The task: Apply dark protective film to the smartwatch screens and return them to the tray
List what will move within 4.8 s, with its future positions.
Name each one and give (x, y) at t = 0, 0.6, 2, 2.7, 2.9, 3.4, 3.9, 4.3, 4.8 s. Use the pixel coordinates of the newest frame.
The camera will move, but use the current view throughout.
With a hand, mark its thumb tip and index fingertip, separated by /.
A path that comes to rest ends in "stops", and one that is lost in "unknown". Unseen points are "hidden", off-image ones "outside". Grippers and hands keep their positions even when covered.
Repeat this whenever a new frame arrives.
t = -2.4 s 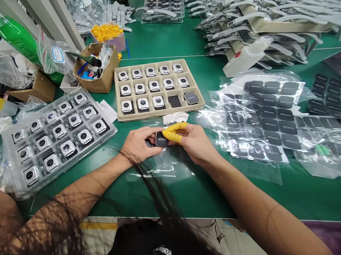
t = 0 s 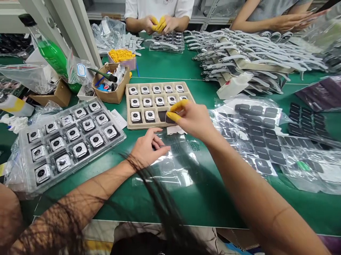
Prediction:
silver smartwatch body: (171, 118) (180, 116) stops
silver smartwatch body: (162, 123) (162, 140) (154, 144) (156, 131) (157, 133) (162, 141) stops
white cleaning cloth: (175, 130) (175, 130) (153, 144) (174, 126) stops
dark protective film: hidden hidden hidden (156, 157) (156, 157) (171, 139) (165, 143) stops
left hand: (171, 151)/(164, 133) (168, 152)/(162, 136) (166, 153)/(161, 140) (165, 140)/(158, 132) (164, 140)/(157, 131) (166, 153)/(163, 137) (163, 152)/(165, 138) stops
right hand: (163, 117)/(167, 116) (194, 122)/(201, 122) (159, 138)/(159, 141) (146, 156)/(142, 152) (148, 153)/(143, 156) (167, 139)/(175, 135) (161, 140)/(168, 139) (160, 139)/(168, 140) (159, 138)/(167, 137)

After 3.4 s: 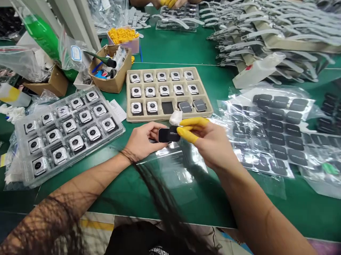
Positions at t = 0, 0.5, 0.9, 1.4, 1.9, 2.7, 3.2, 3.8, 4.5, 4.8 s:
silver smartwatch body: (164, 135) (165, 138) (165, 137) (165, 137) (167, 136) hidden hidden (170, 108) stops
silver smartwatch body: (152, 107) (152, 107) (152, 107) (152, 107) (152, 107) (151, 108) (151, 108) (165, 136) stops
white cleaning cloth: (176, 118) (176, 118) (176, 118) (176, 118) (176, 118) (176, 118) (176, 118) (176, 118) (162, 137) (163, 138)
dark protective film: (173, 134) (167, 138) (167, 137) (167, 137) (167, 134) hidden hidden hidden hidden hidden
right hand: (169, 133)/(178, 130) (162, 135)/(170, 133) (161, 134)/(171, 134) (160, 133)/(169, 131) (157, 132)/(164, 127) (143, 110)/(149, 106) (149, 108)/(150, 104) (166, 126)/(172, 129) (167, 132)/(166, 136) (162, 131)/(158, 133)

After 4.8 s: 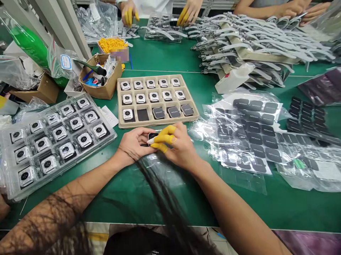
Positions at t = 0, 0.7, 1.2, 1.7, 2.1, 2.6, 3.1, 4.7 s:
silver smartwatch body: (152, 138) (146, 128) (147, 127) (147, 128) (147, 128) (156, 140) stops
white cleaning cloth: (151, 142) (160, 135) (168, 127) stops
dark protective film: hidden (165, 139) (166, 138) (158, 140) (163, 145) (158, 140) stops
left hand: (160, 152)/(153, 134) (161, 142)/(146, 124) (160, 142)/(147, 123) (160, 141)/(147, 123) (160, 140)/(147, 123) (153, 149)/(158, 135) (153, 149)/(158, 136) (156, 149)/(158, 134)
right hand: (152, 134)/(149, 137) (157, 138)/(156, 131) (157, 136)/(152, 134) (159, 135)/(153, 142) (161, 136)/(173, 138) (152, 138)/(161, 135) (150, 140)/(160, 136) (145, 140)/(156, 129)

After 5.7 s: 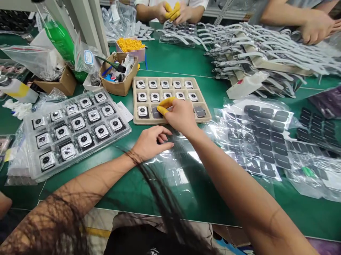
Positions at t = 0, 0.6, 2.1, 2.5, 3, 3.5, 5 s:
silver smartwatch body: (142, 111) (142, 112) (170, 133) (169, 135) (170, 129) (160, 119) (158, 118)
white cleaning cloth: (192, 123) (192, 123) (192, 122) (179, 132) (186, 120) (178, 124) (178, 124)
left hand: (171, 146)/(171, 139) (168, 146)/(167, 144) (170, 145)/(164, 128) (174, 149)/(165, 132) (177, 144)/(160, 127) (175, 129)/(150, 117) (169, 128)/(149, 115)
right hand: (157, 107)/(161, 107) (137, 113)/(140, 108) (179, 125)/(181, 126) (166, 133)/(167, 135) (175, 124)/(175, 124) (161, 137)/(158, 134) (166, 131)/(168, 130)

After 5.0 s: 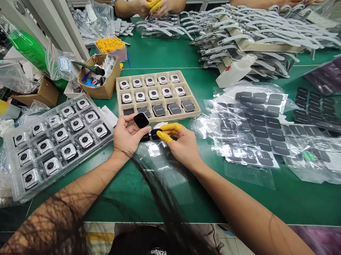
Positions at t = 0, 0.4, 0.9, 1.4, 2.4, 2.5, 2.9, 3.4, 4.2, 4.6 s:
silver smartwatch body: (141, 120) (142, 123) (156, 136) (156, 136) (157, 137) (157, 137) (157, 136) (158, 137) (128, 115) (128, 115)
dark protective film: (156, 134) (181, 132) (156, 136) (157, 136) (157, 136) (158, 136) (158, 136) (159, 137) hidden hidden
left hand: (155, 129)/(134, 118) (149, 131)/(138, 119) (155, 145)/(155, 131) (154, 145)/(154, 132) (154, 145)/(156, 131) (154, 145)/(155, 132) (157, 147)/(158, 132) (157, 148)/(158, 133) (144, 121)/(139, 121) (136, 103)/(130, 100)
right hand: (152, 132)/(156, 131) (175, 132)/(182, 134) (151, 132)/(162, 132) (152, 131)/(163, 132) (152, 131)/(163, 132) (152, 131)/(163, 132) (149, 132)/(158, 127) unknown

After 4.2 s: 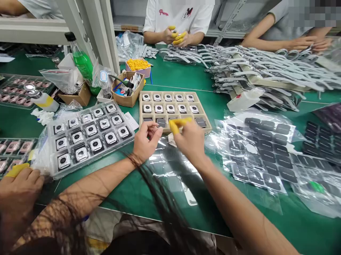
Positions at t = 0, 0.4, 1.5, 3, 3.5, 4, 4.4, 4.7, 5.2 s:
silver smartwatch body: (147, 108) (145, 108) (170, 136) (174, 145) (175, 143) (170, 134) stops
white cleaning cloth: (172, 140) (172, 140) (184, 137) (211, 131) (184, 136) (202, 131) stops
dark protective film: hidden hidden hidden hidden hidden (179, 149) (178, 144) (180, 142) (180, 141)
left hand: (162, 129)/(158, 127) (155, 112)/(152, 109) (182, 148)/(169, 132) (180, 158)/(176, 142) (181, 159)/(175, 143) (184, 146)/(166, 131) (179, 147)/(167, 133) (182, 147)/(166, 131) (186, 148)/(165, 130)
right hand: (163, 126)/(162, 126) (147, 148)/(146, 140) (171, 133)/(165, 133) (198, 130)/(195, 130) (176, 142)/(174, 144) (176, 147)/(178, 138) (175, 148)/(175, 140) (183, 143)/(184, 134) (182, 141)/(180, 139)

